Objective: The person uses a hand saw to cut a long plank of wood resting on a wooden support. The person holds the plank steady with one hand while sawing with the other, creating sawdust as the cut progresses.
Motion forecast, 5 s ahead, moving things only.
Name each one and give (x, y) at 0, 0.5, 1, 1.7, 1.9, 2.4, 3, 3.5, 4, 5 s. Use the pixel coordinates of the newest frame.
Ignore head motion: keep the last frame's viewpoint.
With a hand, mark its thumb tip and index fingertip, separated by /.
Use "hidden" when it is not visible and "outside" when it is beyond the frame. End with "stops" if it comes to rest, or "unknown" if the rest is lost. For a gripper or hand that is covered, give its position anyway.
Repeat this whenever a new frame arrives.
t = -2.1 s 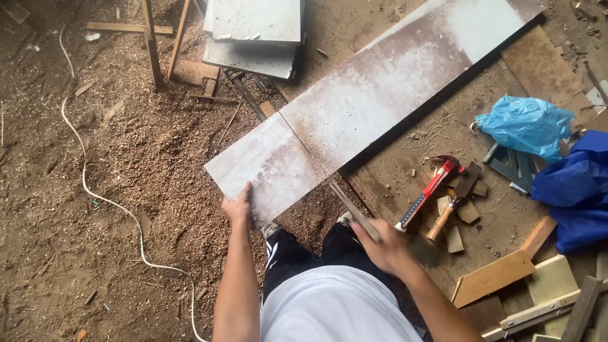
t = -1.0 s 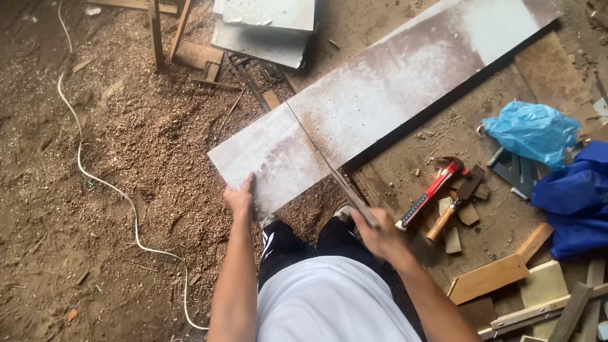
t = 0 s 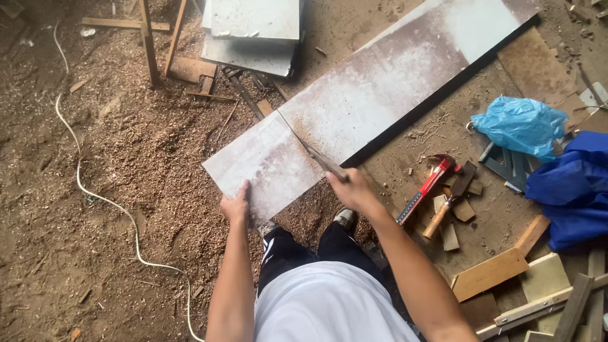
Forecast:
hand saw with wooden handle: (310, 150) (343, 191) (302, 146) (313, 152) (308, 153) (333, 180) (333, 178) (302, 146) (342, 191) (333, 182)
right hand: (328, 175)/(333, 190) (362, 225)/(372, 240) (310, 163)/(318, 179) (343, 186)/(348, 199) (323, 175)/(328, 188) (352, 219)/(363, 234) (354, 215)/(368, 233) (316, 168)/(322, 185) (362, 229)/(376, 247) (352, 218)/(360, 235)

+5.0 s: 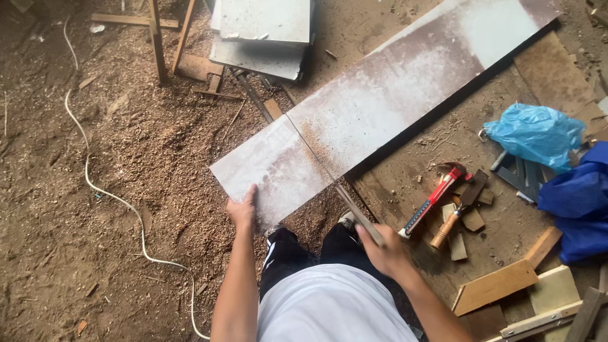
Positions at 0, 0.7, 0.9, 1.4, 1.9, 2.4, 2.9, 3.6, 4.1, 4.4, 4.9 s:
hand saw with wooden handle: (340, 190) (354, 206) (328, 174) (350, 196) (310, 149) (352, 202) (321, 164) (311, 149) (359, 208) (311, 151) (356, 202)
right hand: (359, 228)/(367, 246) (377, 247)/(387, 264) (348, 206)/(356, 223) (376, 238)/(385, 257) (319, 168)/(326, 183) (371, 240)/(381, 258) (334, 195)/(343, 211) (322, 170)/(328, 187) (380, 248)/(390, 267) (323, 177)/(331, 194) (378, 239)/(388, 256)

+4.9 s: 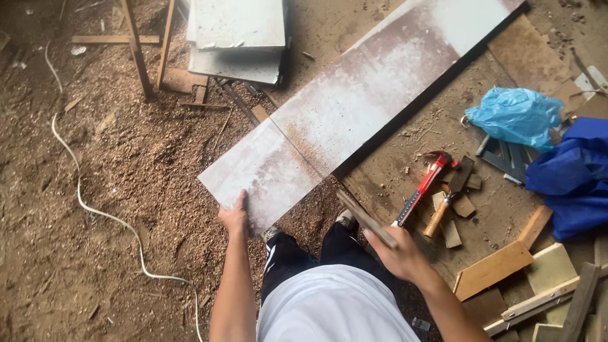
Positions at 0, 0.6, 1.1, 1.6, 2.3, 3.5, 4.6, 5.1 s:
hand saw with wooden handle: (343, 197) (337, 192) (306, 158) (344, 209) (334, 192) (322, 174) (305, 164) (334, 189)
right hand: (367, 231)/(379, 247) (360, 230)/(370, 248) (326, 185)/(333, 201) (367, 252)/(376, 272) (354, 231)/(366, 250) (342, 204)/(352, 220) (315, 184)/(322, 194) (353, 229)/(362, 246)

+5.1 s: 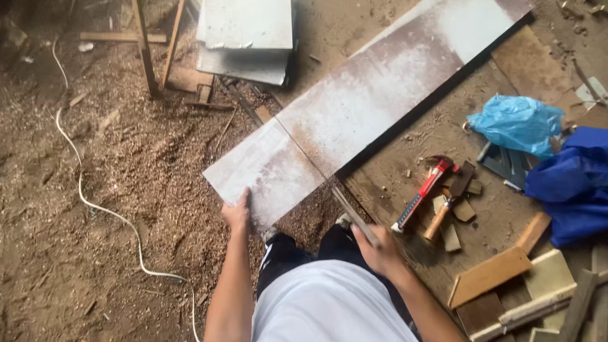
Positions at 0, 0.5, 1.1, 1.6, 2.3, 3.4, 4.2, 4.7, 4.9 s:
hand saw with wooden handle: (334, 189) (323, 180) (309, 161) (348, 210) (330, 186) (345, 200) (345, 201) (308, 159) (321, 173)
left hand: (247, 190)/(235, 193) (248, 190)/(240, 194) (249, 188)/(237, 192) (247, 190)/(235, 195) (250, 188)/(236, 194) (247, 192)/(238, 196) (248, 191)/(236, 195) (256, 203)/(249, 206) (259, 202)/(250, 203)
right hand: (353, 229)/(361, 246) (338, 209)/(348, 225) (324, 184)/(331, 200) (371, 255)/(381, 274) (349, 224)/(361, 243) (366, 238)/(378, 257) (368, 240)/(383, 257) (323, 179)/(327, 193) (336, 204)/(346, 220)

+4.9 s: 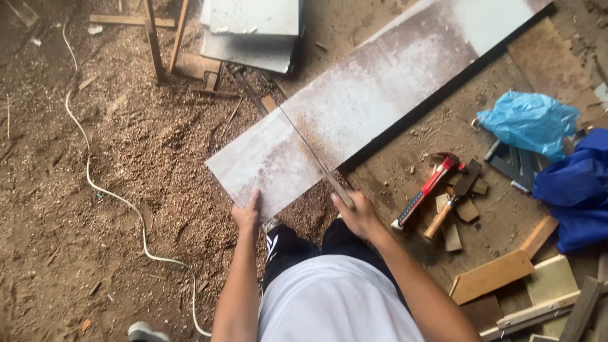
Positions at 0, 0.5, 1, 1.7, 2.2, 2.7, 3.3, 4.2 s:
hand saw with wooden handle: (320, 164) (311, 151) (339, 186) (329, 171) (311, 141) (351, 197) (329, 165) (345, 190)
left hand: (258, 191)/(249, 192) (259, 190)/(249, 193) (254, 182)/(245, 188) stops
right hand: (334, 196)/(344, 213) (327, 179)/(335, 196) (358, 224)/(369, 240) (347, 210)/(357, 227) (329, 172)/(338, 190) (375, 237)/(388, 256) (354, 205)/(356, 219) (366, 230)/(378, 249)

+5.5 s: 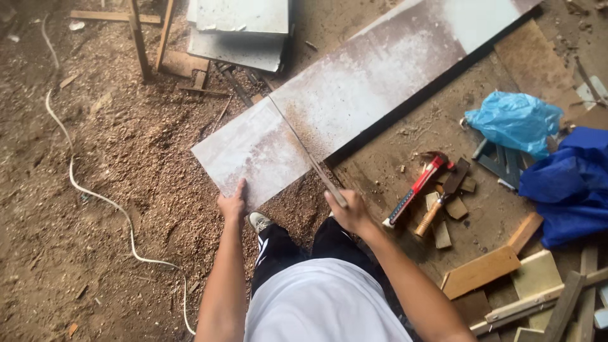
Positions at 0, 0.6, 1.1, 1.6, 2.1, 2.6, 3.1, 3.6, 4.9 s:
hand saw with wooden handle: (312, 160) (345, 196) (300, 142) (335, 185) (314, 160) (315, 158) (327, 186) (298, 141) (339, 197)
right hand: (327, 192)/(336, 209) (368, 237)/(382, 255) (310, 165)/(317, 180) (358, 224)/(368, 243) (328, 189)/(339, 206) (336, 191)/(342, 209) (346, 227)/(361, 245) (311, 163)/(318, 179) (362, 240)/(375, 259)

